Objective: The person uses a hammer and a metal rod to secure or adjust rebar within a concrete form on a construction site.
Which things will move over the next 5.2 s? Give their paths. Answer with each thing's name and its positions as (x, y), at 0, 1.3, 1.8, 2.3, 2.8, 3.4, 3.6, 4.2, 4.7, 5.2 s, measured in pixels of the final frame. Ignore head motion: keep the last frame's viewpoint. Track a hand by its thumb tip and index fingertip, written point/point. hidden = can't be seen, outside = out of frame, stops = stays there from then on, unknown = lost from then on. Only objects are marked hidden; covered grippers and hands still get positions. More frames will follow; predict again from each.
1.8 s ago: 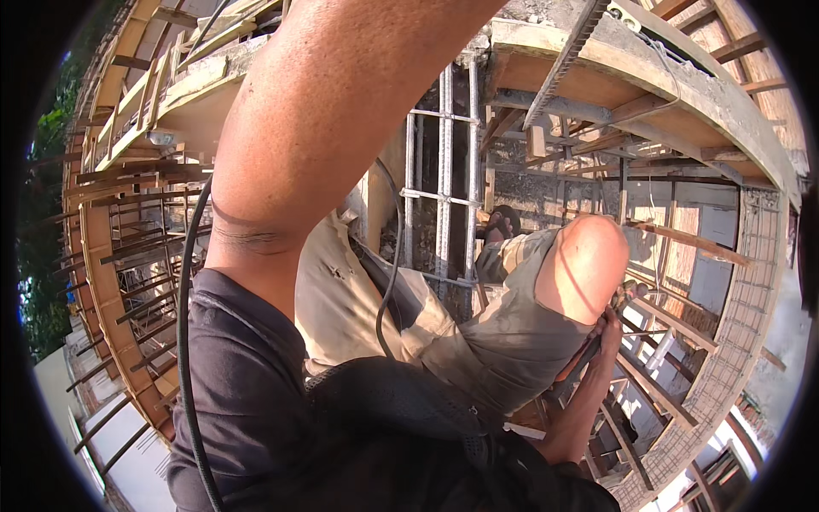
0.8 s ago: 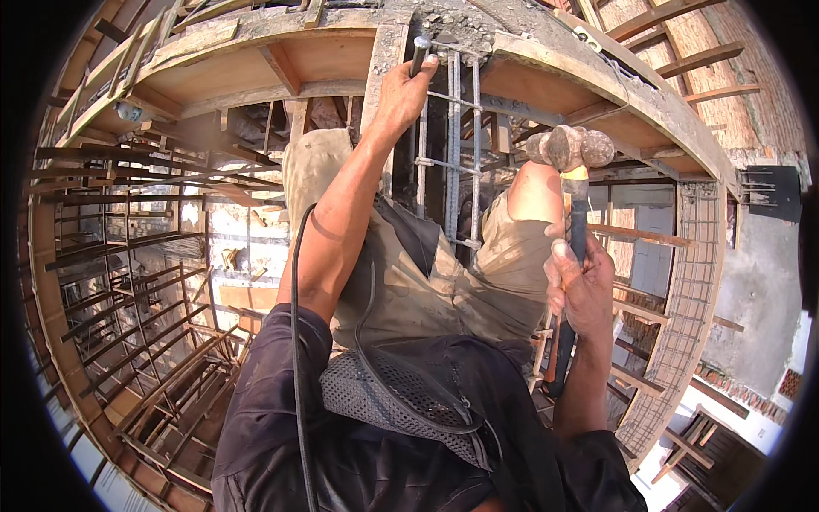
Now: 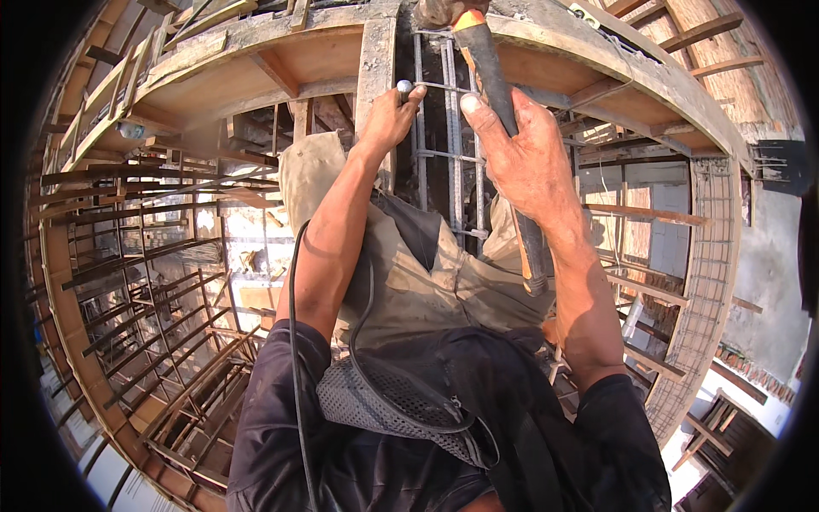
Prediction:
hammer with black and orange handle: (505, 122) (489, 167) (491, 163) (553, 227) (551, 242) (513, 86) (474, 108) (467, 103) (492, 126) (526, 100)
pointed metal rod: (403, 93) (408, 125) (411, 124) (406, 48) (410, 87) (400, 68) (398, 75) (405, 69) (423, 81) (390, 62)
left hand: (426, 89)/(407, 112) (428, 127)/(411, 136) (431, 119)/(417, 134) (419, 28)/(414, 63) (430, 74)/(417, 103) (423, 58)/(413, 85) (419, 60)/(414, 80) (424, 60)/(416, 72) (446, 71)/(434, 72) (406, 47)/(406, 65)
right hand: (468, 104)/(474, 121) (459, 171)/(480, 191) (459, 168)/(481, 191) (535, 235)/(533, 248) (534, 249)/(536, 260) (479, 90)/(485, 112) (439, 98)/(462, 124) (433, 99)/(455, 127) (462, 123)/(488, 154) (491, 90)/(502, 124)

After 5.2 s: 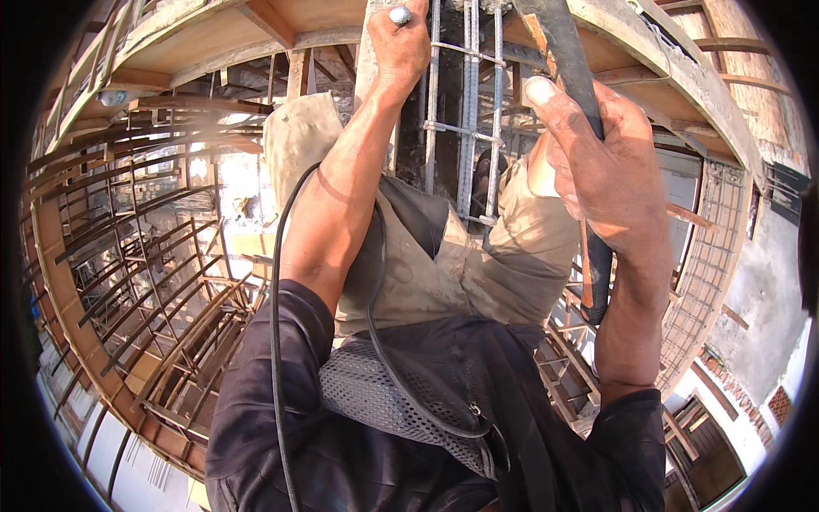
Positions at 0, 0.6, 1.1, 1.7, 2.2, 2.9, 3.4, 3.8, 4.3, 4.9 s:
hammer with black and orange handle: (582, 109) (523, 72) (573, 68) (514, 70) (504, 71) (527, 91) (593, 184) (579, 204) (562, 202) (553, 215)
pointed metal rod: (399, 18) (402, 20) (406, 21) hidden hidden hidden hidden (393, 8) (422, 39) (430, 39)
left hand: (421, 2)/(419, 22) (432, 8)/(423, 16) (433, 4)/(421, 24) (437, 3)/(429, 3) (444, 1)/(436, 2) outside outside/(455, 1) outside/(417, 4) (442, 18)/(430, 52) (451, 18)/(431, 57)
right hand: (540, 87)/(543, 130) (461, 47)/(492, 88) (490, 21)/(488, 64) (466, 57)/(495, 94) (461, 63)/(492, 98) (487, 83)/(515, 117) (572, 182)/(571, 196) (557, 207)/(558, 221) (538, 210)/(546, 233) (527, 226)/(535, 233)

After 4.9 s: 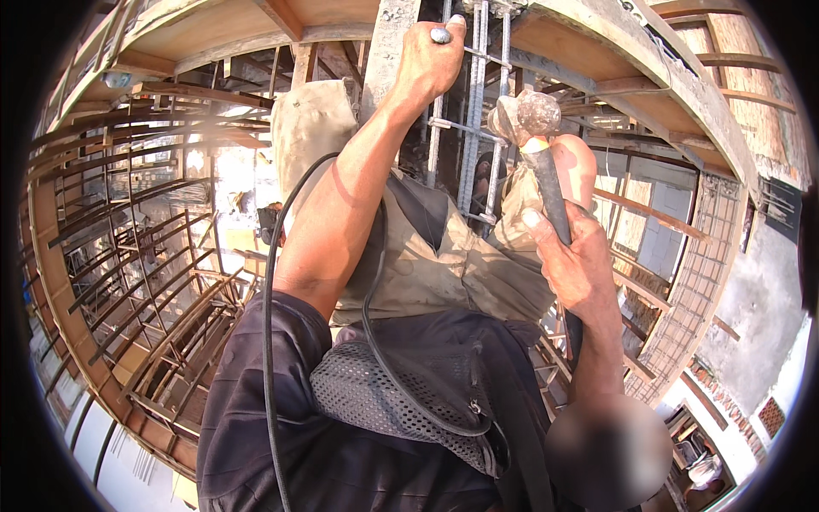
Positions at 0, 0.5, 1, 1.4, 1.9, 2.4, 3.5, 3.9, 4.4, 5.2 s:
hammer with black and orange handle: (554, 211) (564, 143) (543, 132) (623, 150) (537, 231) (560, 244) (693, 206) (588, 152) (762, 234) (578, 166)
pointed metal rod: (439, 36) (431, 59) (427, 62) (419, 74) (427, 169) (412, 64) (409, 59) (408, 57) (413, 48) (423, 31)
left hand: (461, 17)/(439, 54) (458, 43)/(448, 64) (458, 52)/(443, 70) (454, 72)/(428, 87) (450, 184)/(431, 178) (448, 70)/(412, 85) (503, 5)/(483, 19) (451, 63)/(414, 77) outside (477, 36)/(443, 45)
right hand: (528, 221)/(535, 229) (506, 151)/(507, 176) (495, 140)/(507, 175) (506, 140)/(514, 184) (508, 234)/(517, 246) (532, 249)/(542, 262) (657, 223)/(630, 183) (557, 140)/(542, 175) unknown

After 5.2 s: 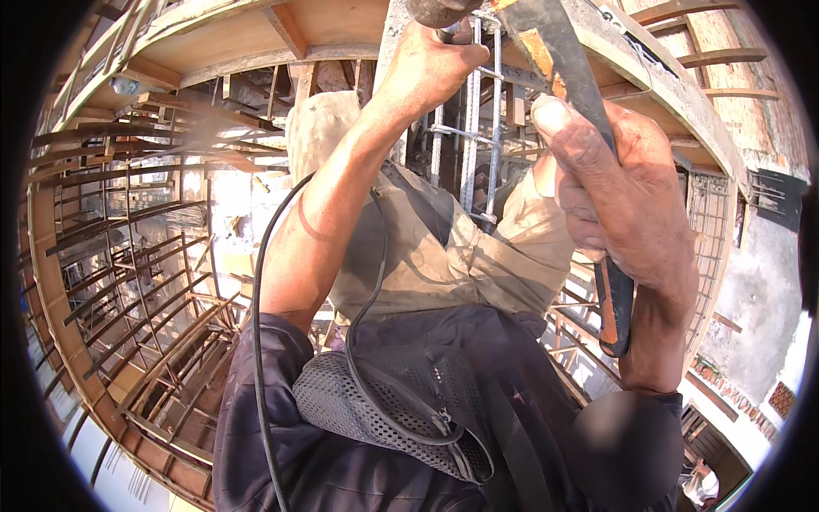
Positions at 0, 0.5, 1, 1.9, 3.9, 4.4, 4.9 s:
hammer with black and orange handle: (589, 122) (629, 156) (590, 182) (642, 261) outside (653, 495) (655, 467)
pointed metal rod: (447, 36) (467, 44) (460, 70) (531, 210) (672, 170) (652, 156) (654, 170)
left hand: (493, 41)/(464, 49) (504, 74)/(466, 70) (505, 94)/(492, 84) outside/(628, 35) (641, 230)/(628, 206) (664, 233)/(650, 198) (630, 239)/(592, 212)
right hand: (558, 108)/(560, 135) (602, 140)/(607, 182) (554, 183)/(555, 207) (630, 262)/(618, 286) unknown

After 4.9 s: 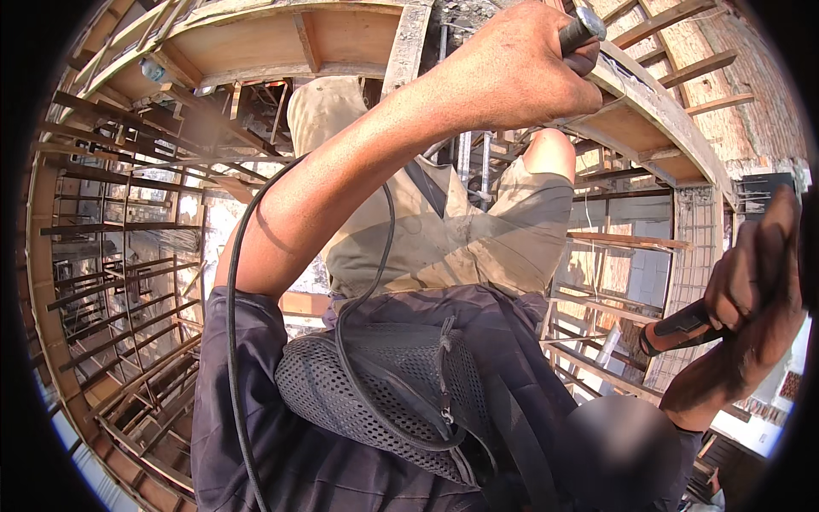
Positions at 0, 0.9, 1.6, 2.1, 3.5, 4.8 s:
hammer with black and orange handle: (717, 314) (598, 195) (596, 223) (643, 288) (635, 217) (574, 239)
pointed metal rod: (573, 36) (403, 11) (416, 19) (607, 37) (540, 174) (537, 170)
left hand: (583, 96)/(546, 77) outside outside unknown
right hand: (757, 207)/(723, 209) (593, 191)/(589, 208) (592, 200)/(590, 215) (645, 265)/(638, 281) (647, 214)/(622, 212) (579, 200)/(574, 214)

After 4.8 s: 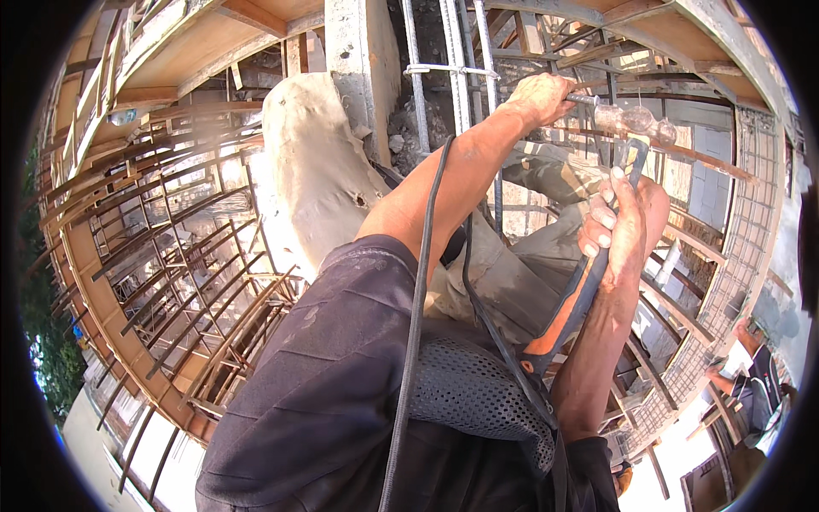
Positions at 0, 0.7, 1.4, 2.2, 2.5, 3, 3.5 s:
hammer with black and orange handle: (608, 228) (638, 228) (594, 211) (644, 233) (637, 249) (649, 256) (646, 238)
pointed metal rod: (569, 99) (551, 118) (539, 74) (539, 109) (532, 178) (540, 104) (545, 95)
left hand: (576, 106)/(569, 96) (555, 125)/(553, 116) (543, 84)/(540, 73) (557, 124)/(533, 107) (541, 186)/(526, 169) (546, 111)/(543, 95) (544, 104)/(538, 92)
right hand: (619, 169)/(612, 191) (654, 177)/(637, 203) (594, 156)/(593, 182) (635, 202)/(632, 210) (628, 221)/(625, 225) (641, 235)/(635, 254) (627, 205)/(619, 231)

